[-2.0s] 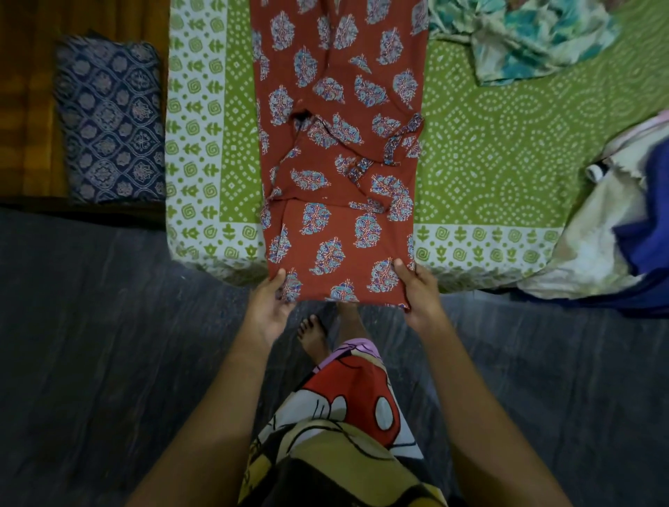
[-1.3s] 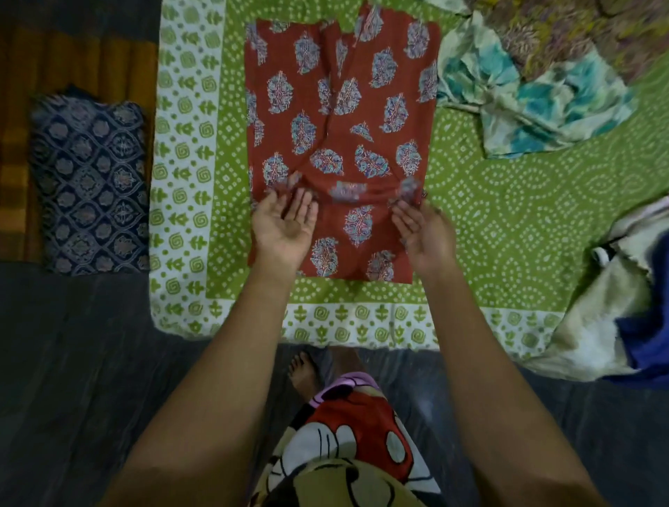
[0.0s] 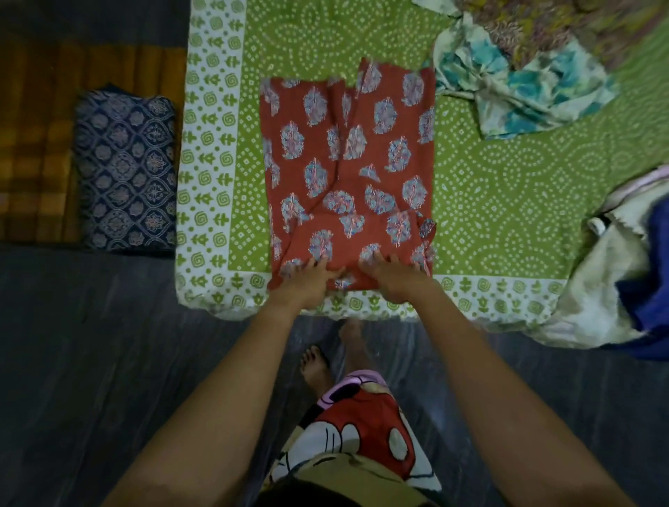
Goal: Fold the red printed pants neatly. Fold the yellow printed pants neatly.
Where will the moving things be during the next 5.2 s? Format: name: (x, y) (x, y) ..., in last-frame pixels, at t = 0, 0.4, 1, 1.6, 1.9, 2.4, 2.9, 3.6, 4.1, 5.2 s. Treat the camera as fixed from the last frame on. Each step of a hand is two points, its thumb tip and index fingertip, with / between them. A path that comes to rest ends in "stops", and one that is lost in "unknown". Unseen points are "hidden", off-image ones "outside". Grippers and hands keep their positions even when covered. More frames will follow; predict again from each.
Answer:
red printed pants: (350, 178) (349, 232) (349, 221) (349, 202) (351, 189) (349, 194) (338, 204) (151, 185) (150, 163) (133, 150)
left hand: (311, 293)/(340, 273) (305, 311)/(316, 308) (347, 304)/(332, 257) (323, 222)/(334, 202) (325, 132)/(326, 120) (358, 191)/(351, 199) (334, 178)/(313, 186) (78, 142)/(81, 135) (91, 159)/(111, 163) (586, 21)/(562, 42)
right hand: (383, 286)/(358, 268) (398, 318)/(380, 314) (350, 304)/(352, 254) (373, 228)/(368, 215) (382, 143)/(373, 134) (345, 155)/(358, 134) (332, 137)/(330, 159) (108, 127)/(134, 135) (116, 138)/(117, 143) outside/(567, 76)

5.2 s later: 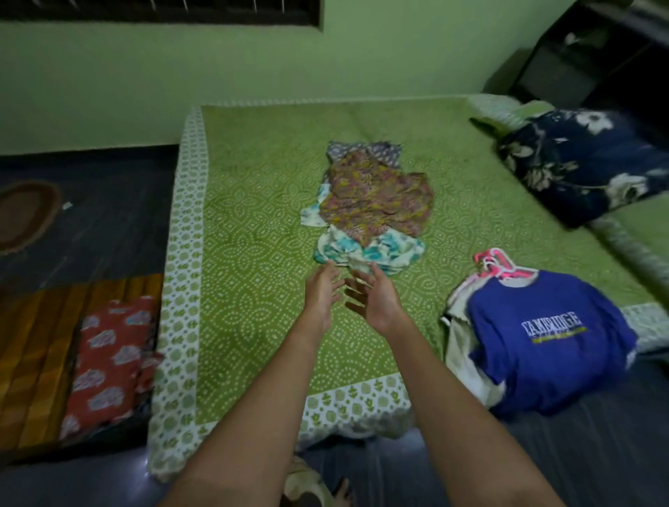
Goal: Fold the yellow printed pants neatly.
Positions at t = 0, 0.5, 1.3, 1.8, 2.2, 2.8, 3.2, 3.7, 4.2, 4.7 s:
yellow and pink floral printed pants: (374, 197) (374, 197) (374, 197) (372, 205) (374, 199) (388, 180) (371, 171) (358, 154) (370, 148) (366, 178)
left hand: (332, 264)/(336, 265) (368, 227)/(367, 232) (360, 217)/(360, 221) (351, 233)/(356, 233) (363, 214)/(362, 220) (377, 146)/(369, 165) (406, 91)/(397, 86) (398, 2)/(421, 11) (404, 34)/(434, 38) (375, 70)/(391, 89)
right hand: (369, 263)/(346, 273) (407, 234)/(387, 243) (380, 219)/(375, 220) (367, 228)/(368, 225) (373, 216)/(376, 214) (398, 164)/(395, 170) (422, 72)/(411, 78) (408, 96)/(404, 110) outside/(429, 8) outside/(413, 27)

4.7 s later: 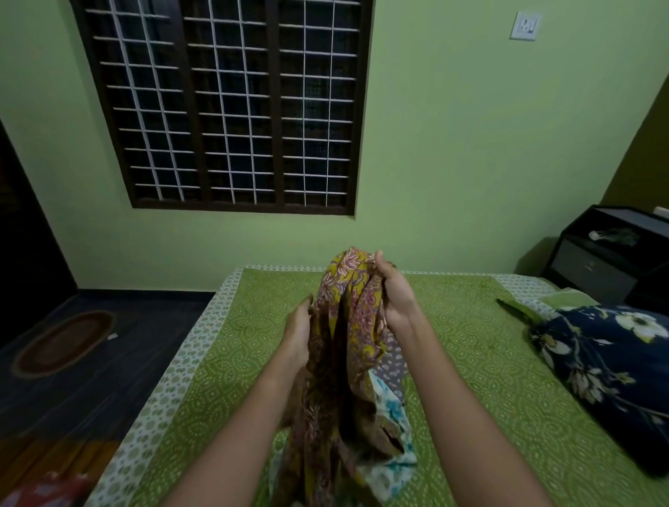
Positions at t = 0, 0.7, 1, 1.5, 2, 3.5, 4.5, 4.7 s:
yellow and pink floral printed pants: (343, 371) (346, 362) (327, 374) (327, 402) (332, 380) (330, 396) (302, 374) (309, 375)
left hand: (314, 296)/(333, 310) (315, 273)/(323, 271) (280, 271)/(291, 277) (288, 282)/(300, 297) (277, 284)/(294, 285) (340, 323)/(319, 294) (280, 308)/(288, 288) (268, 313)/(272, 286)
right hand: (368, 254)/(346, 266) (397, 280)/(358, 301) (383, 270)/(370, 281) (350, 337)/(351, 342) (382, 306)/(380, 308) (362, 294)/(362, 292) (347, 349)/(339, 339) (366, 324)/(366, 311)

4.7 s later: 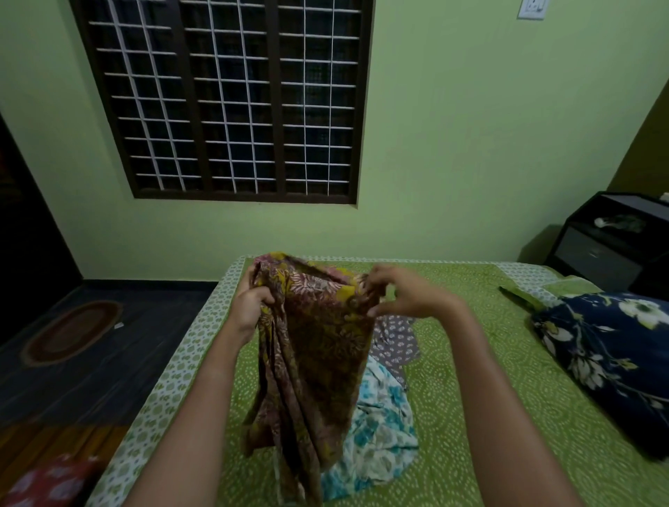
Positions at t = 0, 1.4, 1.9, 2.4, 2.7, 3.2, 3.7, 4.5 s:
yellow and pink floral printed pants: (311, 361) (362, 375) (344, 373) (349, 371) (353, 372) (313, 389) (316, 388) (309, 370)
left hand: (270, 299)/(274, 273) (345, 315)/(349, 298) (297, 282)/(306, 286) (308, 308)/(302, 300) (300, 303)/(300, 296) (328, 283)/(330, 271) (343, 254)/(340, 265) (308, 205)/(308, 246)
right hand: (367, 310)/(368, 297) (372, 277)/(364, 249) (410, 262)/(404, 236) (414, 260)/(410, 260) (434, 252)/(428, 258) (328, 320)/(337, 306) (316, 290)/(325, 275) (364, 294)/(362, 296)

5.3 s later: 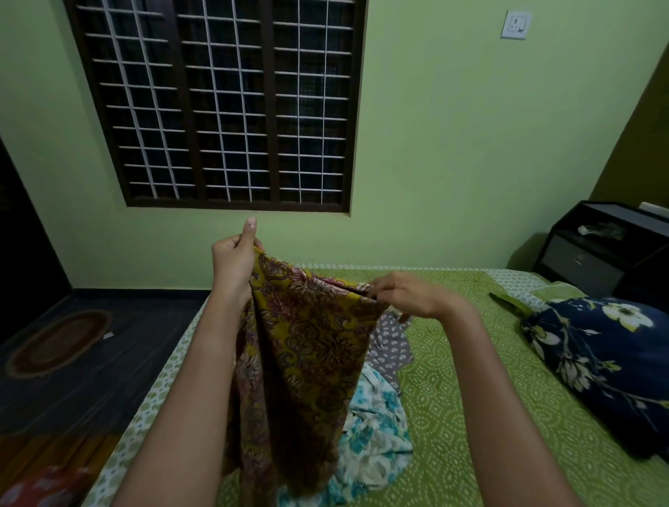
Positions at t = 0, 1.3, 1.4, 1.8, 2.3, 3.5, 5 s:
yellow and pink floral printed pants: (298, 371) (104, 486) outside outside (71, 406) (133, 420) outside
left hand: (251, 216)/(262, 247) (21, 357)/(36, 347) outside outside (55, 286)/(64, 279) (80, 455)/(77, 453) outside
right hand: (374, 299)/(364, 306) (230, 326)/(221, 317) (200, 343)/(180, 337) (132, 361)/(109, 357) (182, 286)/(174, 279) (193, 451)/(187, 444) outside

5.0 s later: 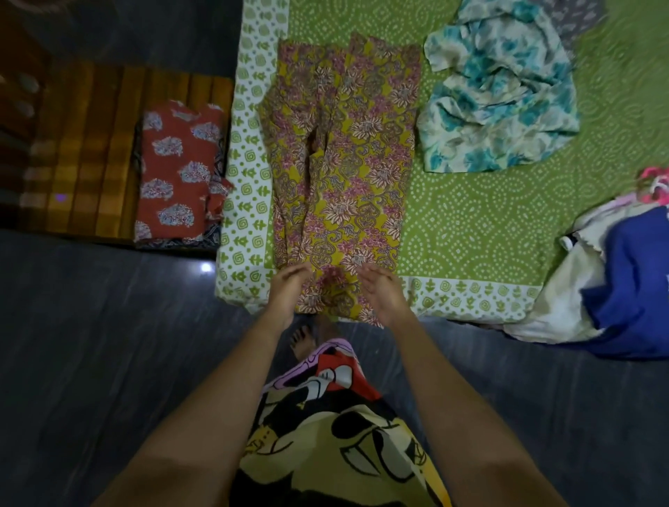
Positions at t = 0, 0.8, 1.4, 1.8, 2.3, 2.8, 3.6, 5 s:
yellow and pink floral printed pants: (340, 178) (332, 149) (324, 135) (326, 142) (335, 151) (343, 166) (340, 168) (340, 183)
left hand: (312, 274)/(313, 265) (272, 173)/(276, 162) (241, 152)/(262, 156) (245, 134)/(257, 141) (312, 183)/(320, 161) (337, 246)/(358, 234) (328, 257)/(331, 242) (294, 281)/(278, 273)
right hand: (365, 277)/(359, 267) (295, 136)/(292, 132) (258, 133)/(259, 129) (276, 136)/(281, 136) (350, 135)/(322, 141) (352, 201)/(380, 212) (381, 256)/(377, 244) (375, 285)/(387, 283)

